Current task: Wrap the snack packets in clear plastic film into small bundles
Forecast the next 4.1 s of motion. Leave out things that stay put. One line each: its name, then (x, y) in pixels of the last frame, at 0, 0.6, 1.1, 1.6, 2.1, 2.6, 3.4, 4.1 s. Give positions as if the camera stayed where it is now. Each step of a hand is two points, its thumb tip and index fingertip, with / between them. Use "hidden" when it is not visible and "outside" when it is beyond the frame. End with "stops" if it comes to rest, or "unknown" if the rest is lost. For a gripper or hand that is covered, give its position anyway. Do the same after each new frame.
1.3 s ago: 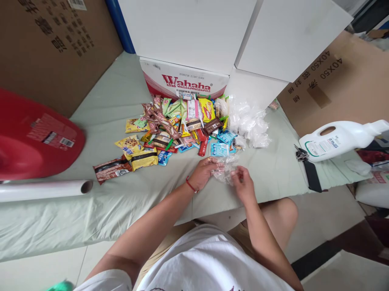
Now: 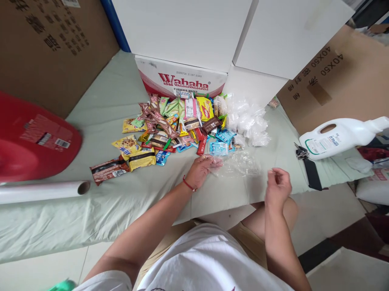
clear plastic film sheet: (238, 165) (230, 170) (222, 183) (218, 191) (234, 198) (207, 189) (185, 190) (197, 200)
left hand: (215, 158)/(213, 161) (214, 157)/(209, 165) (196, 147)/(194, 150) (230, 164)/(233, 158) (240, 195)/(234, 187) (184, 171)/(181, 178) (152, 190)/(144, 203) (160, 183)/(153, 197)
right hand: (266, 170)/(269, 169) (222, 168)/(217, 167) (230, 217)/(224, 220) (200, 220)/(199, 221) (206, 219)/(206, 220) (238, 190)/(225, 187) (216, 168)/(218, 171) (227, 171)/(226, 172)

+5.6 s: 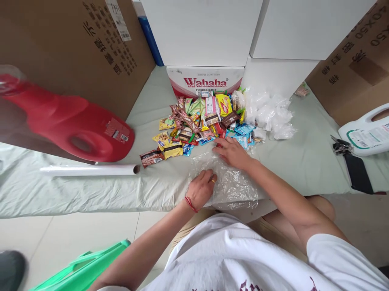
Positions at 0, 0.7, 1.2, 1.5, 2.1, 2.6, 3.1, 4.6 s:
clear plastic film sheet: (228, 179) (225, 176) (226, 178) (222, 180) (222, 183) (222, 183) (222, 182) (220, 178)
dark brown snack packet: (230, 119) (227, 119) (237, 129) (222, 152) (217, 164) stops
brown and cream snack packet: (211, 120) (211, 120) (211, 120) (211, 120) (211, 120) (211, 120) (224, 125) (221, 172)
left hand: (210, 180)/(215, 178) (210, 157)/(213, 151) (213, 157)/(217, 150) (209, 156)/(217, 150) (207, 157)/(216, 151) (209, 157)/(216, 151) (212, 157)/(216, 151) (202, 150)/(200, 140)
right hand: (220, 153)/(212, 150) (227, 127)/(221, 122) (239, 131)/(239, 129) (232, 157)/(229, 150) (224, 121)/(234, 119) (222, 121)/(224, 118) (221, 135)/(220, 124) (236, 151)/(234, 147)

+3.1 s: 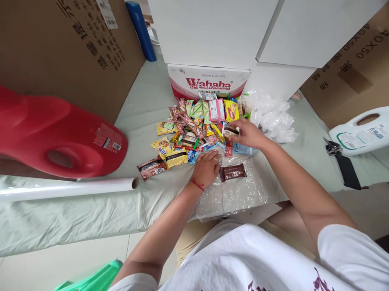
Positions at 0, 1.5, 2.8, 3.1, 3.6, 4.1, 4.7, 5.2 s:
clear plastic film sheet: (232, 189) (228, 185) (237, 190) (235, 181) (227, 177) (224, 177) (241, 180) (235, 177)
dark brown snack packet: (233, 172) (233, 172) (236, 183) (238, 183) (232, 179) (231, 178) (237, 178) (236, 178)
brown and cream snack packet: (232, 130) (228, 178) (228, 179) (228, 178) (226, 175) (223, 175) (228, 176) (227, 175)
left hand: (219, 163)/(222, 157) (208, 156)/(205, 145) (233, 193)/(236, 192) (223, 188)/(230, 181) (198, 177)/(196, 173) (210, 173)/(208, 175) (231, 183)/(236, 174) (231, 184)/(236, 177)
right hand: (229, 140)/(227, 129) (242, 155)/(240, 152) (254, 205)/(251, 206) (244, 170)/(243, 174) (252, 167)/(248, 166) (231, 186)/(221, 179) (250, 179)/(251, 181) (242, 170)/(245, 174)

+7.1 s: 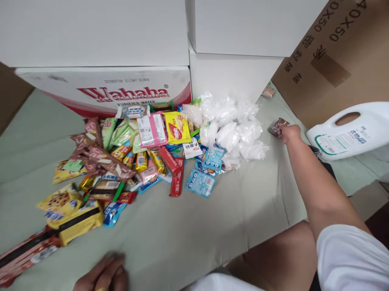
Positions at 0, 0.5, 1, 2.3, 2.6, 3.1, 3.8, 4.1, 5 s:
clear plastic film sheet: (278, 128) (268, 91) stops
dark brown snack packet: (278, 128) (268, 91) hidden hidden hidden hidden hidden hidden hidden
brown and cream snack packet: (278, 128) (268, 91) hidden hidden hidden hidden hidden hidden hidden
clear plastic film sheet: hidden hidden hidden (191, 228) (191, 219) (184, 207) (196, 204) (197, 220) (193, 230)
right hand: (281, 122)/(280, 127) (276, 82)/(268, 90) (269, 161)/(268, 162) (200, 229)/(208, 221) (207, 227)/(216, 204) (193, 234)/(184, 230) (211, 202)/(217, 196) (214, 217)/(220, 207) (219, 225)/(222, 214)

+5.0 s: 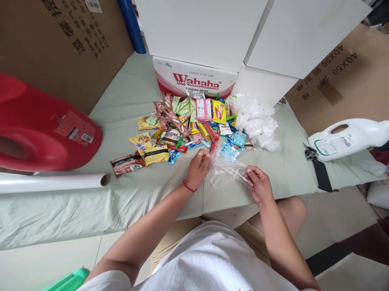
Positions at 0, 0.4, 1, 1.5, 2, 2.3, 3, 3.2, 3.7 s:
clear plastic film sheet: (228, 171) (222, 175) (221, 190) (219, 196) (240, 188) (240, 189) (237, 194) (227, 195) (208, 190)
right hand: (247, 169)/(245, 169) (254, 171)/(251, 173) (244, 168)/(244, 169) (233, 162)/(234, 164) (239, 159)/(238, 161) (233, 159)/(231, 160) (230, 154)/(229, 157) (233, 159)/(234, 162) (227, 156)/(227, 148)

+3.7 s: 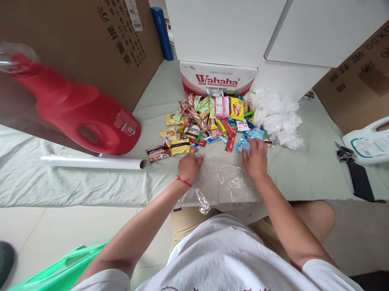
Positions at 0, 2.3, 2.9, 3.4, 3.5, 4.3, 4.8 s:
clear plastic film sheet: (224, 181) (222, 181) (232, 182) (224, 188) (224, 189) (223, 179) (221, 172)
yellow Nabati packet with pink packet: (237, 108) hidden (231, 134) (221, 174) (220, 177) (226, 173) (226, 173)
left hand: (201, 155)/(197, 150) (221, 157)/(222, 151) (214, 154)/(220, 148) (211, 152)/(218, 144) (211, 153)/(218, 144) (201, 206)/(208, 193) (187, 167)/(185, 173)

